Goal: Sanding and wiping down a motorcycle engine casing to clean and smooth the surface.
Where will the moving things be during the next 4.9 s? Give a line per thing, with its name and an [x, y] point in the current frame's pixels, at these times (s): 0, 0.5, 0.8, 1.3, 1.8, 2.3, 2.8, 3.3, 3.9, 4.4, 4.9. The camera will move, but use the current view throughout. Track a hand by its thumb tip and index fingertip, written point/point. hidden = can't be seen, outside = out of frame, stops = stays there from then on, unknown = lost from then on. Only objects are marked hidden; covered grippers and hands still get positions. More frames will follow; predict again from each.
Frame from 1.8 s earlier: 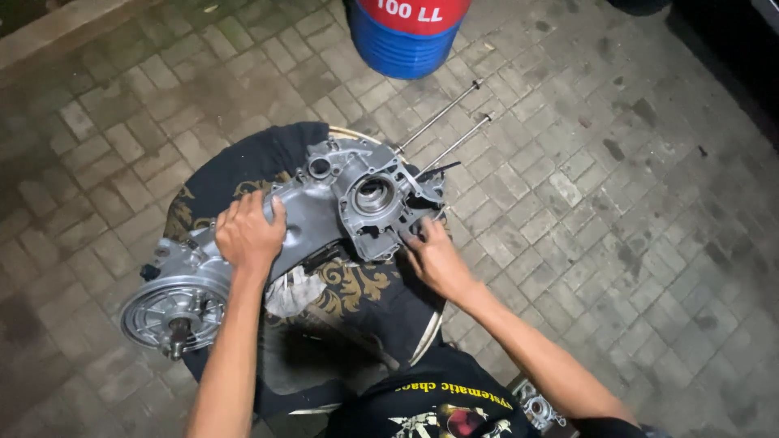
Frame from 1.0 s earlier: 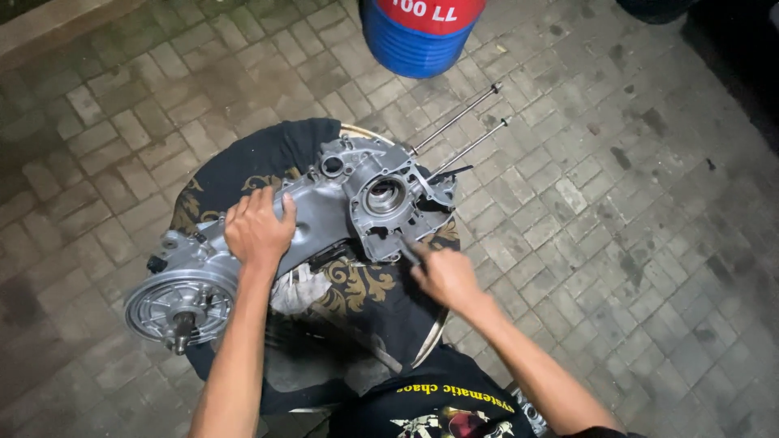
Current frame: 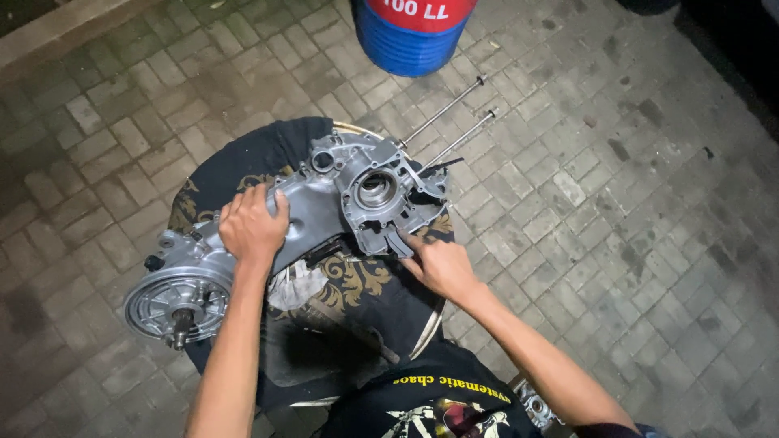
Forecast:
small gray sandpaper piece: [398, 243] [428, 219] [403, 238] [422, 236] [414, 241] [400, 240] [423, 223] [394, 257] [374, 248] [370, 238] [370, 236]
right hand: [406, 262]/[403, 240] [429, 236]/[430, 230] [403, 253]/[402, 248] [426, 241]/[424, 236] [417, 238]/[416, 235] [406, 253]/[402, 238] [421, 234]/[423, 225] [395, 268]/[399, 244] [363, 275]/[370, 248] [364, 270]/[369, 243] [375, 275]/[371, 238]

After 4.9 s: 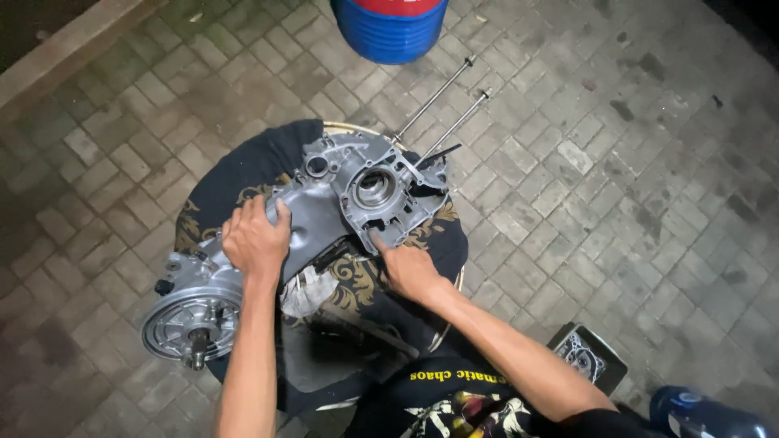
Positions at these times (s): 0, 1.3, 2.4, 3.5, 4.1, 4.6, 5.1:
small gray sandpaper piece: [375, 236] [378, 239] [375, 236] [388, 248] [388, 243] stops
right hand: [384, 275]/[376, 237] [379, 277]/[376, 245] [373, 269]/[371, 240] [391, 283]/[383, 250] [389, 282]/[382, 255] [394, 258]/[390, 249] [386, 256]/[386, 250]

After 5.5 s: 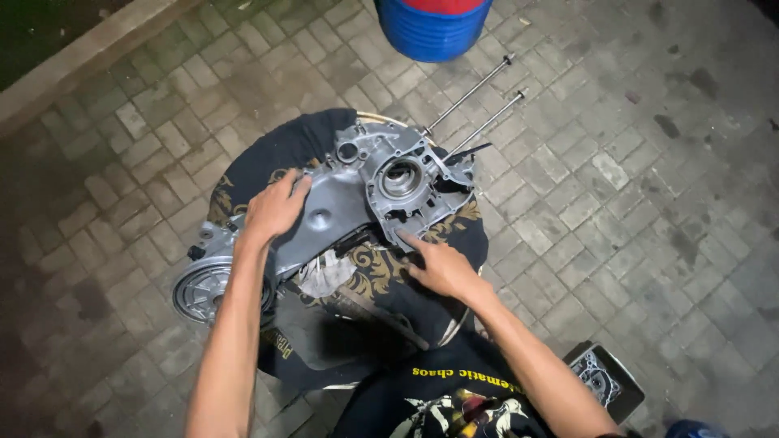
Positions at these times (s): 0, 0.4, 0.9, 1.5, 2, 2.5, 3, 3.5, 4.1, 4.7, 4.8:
small gray sandpaper piece: [407, 234] [406, 236] [405, 235] [403, 232] [397, 223] [397, 222] [398, 224] [395, 223] [409, 244] [409, 239] [401, 225]
left hand: [311, 175]/[300, 173] [287, 162]/[302, 168] [249, 151]/[294, 150] [313, 177]/[297, 182] [312, 175]/[294, 179] [315, 177]/[297, 179] stops
right hand: [407, 267]/[400, 235] [412, 276]/[404, 240] [409, 275]/[401, 239] [402, 263]/[397, 232] [396, 256]/[395, 229] [398, 257]/[397, 230] [400, 260]/[397, 230] [400, 261]/[394, 226] [413, 272]/[403, 252] [415, 279]/[408, 242] [406, 259]/[399, 226]

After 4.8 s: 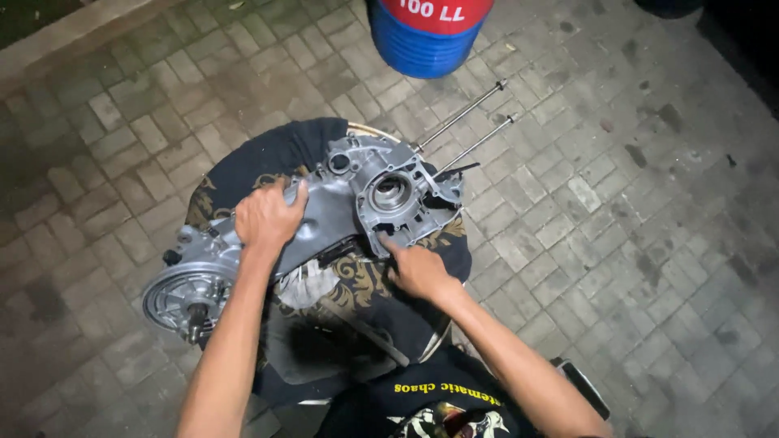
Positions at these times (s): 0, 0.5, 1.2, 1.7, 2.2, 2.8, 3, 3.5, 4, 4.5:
small gray sandpaper piece: [386, 238] [386, 236] [401, 242] [406, 318] [546, 323] [529, 369] [528, 307] hidden hidden hidden
crumpled white rag: [307, 285] [307, 285] [307, 285] [307, 285] [307, 285] [308, 278] [320, 277] [403, 302] [354, 244] [272, 252]
left hand: [304, 187]/[285, 191] [305, 187]/[287, 188] [305, 186]/[286, 189] [298, 185]/[286, 185] [344, 281]/[347, 264] [325, 291]/[311, 281] [328, 281]/[323, 277] [385, 303]/[387, 296] [273, 337]/[281, 325] [328, 355]/[323, 337]
right hand: [389, 274]/[384, 239] [389, 272]/[384, 236] [398, 279]/[397, 245] [402, 327]/[402, 324] [530, 322]/[534, 320] [527, 363]/[527, 372] [519, 313]/[519, 305] [407, 307]/[405, 289] [360, 276]/[355, 245] [286, 303]/[256, 268]

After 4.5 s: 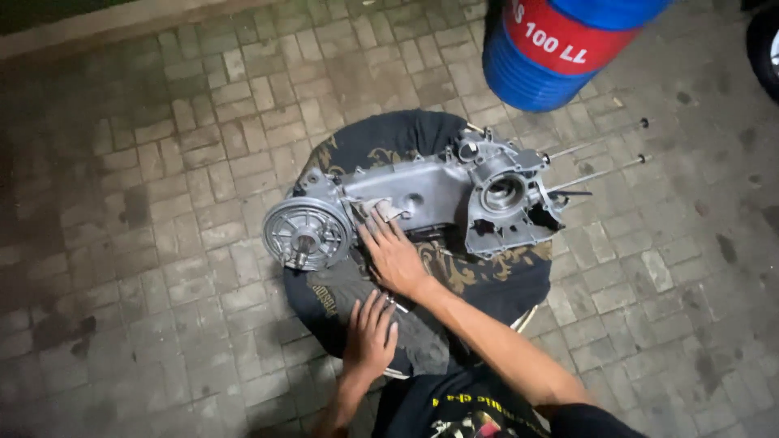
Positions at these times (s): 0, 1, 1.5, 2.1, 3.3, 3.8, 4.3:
crumpled white rag: [377, 214] [384, 163] [470, 235] [468, 242] [473, 233] stops
right hand: [371, 264]/[359, 224] [346, 203]/[358, 170] [471, 270]/[471, 256] [464, 264]/[473, 226] [455, 265]/[474, 261] [465, 285]/[474, 230] [469, 271]/[477, 225]

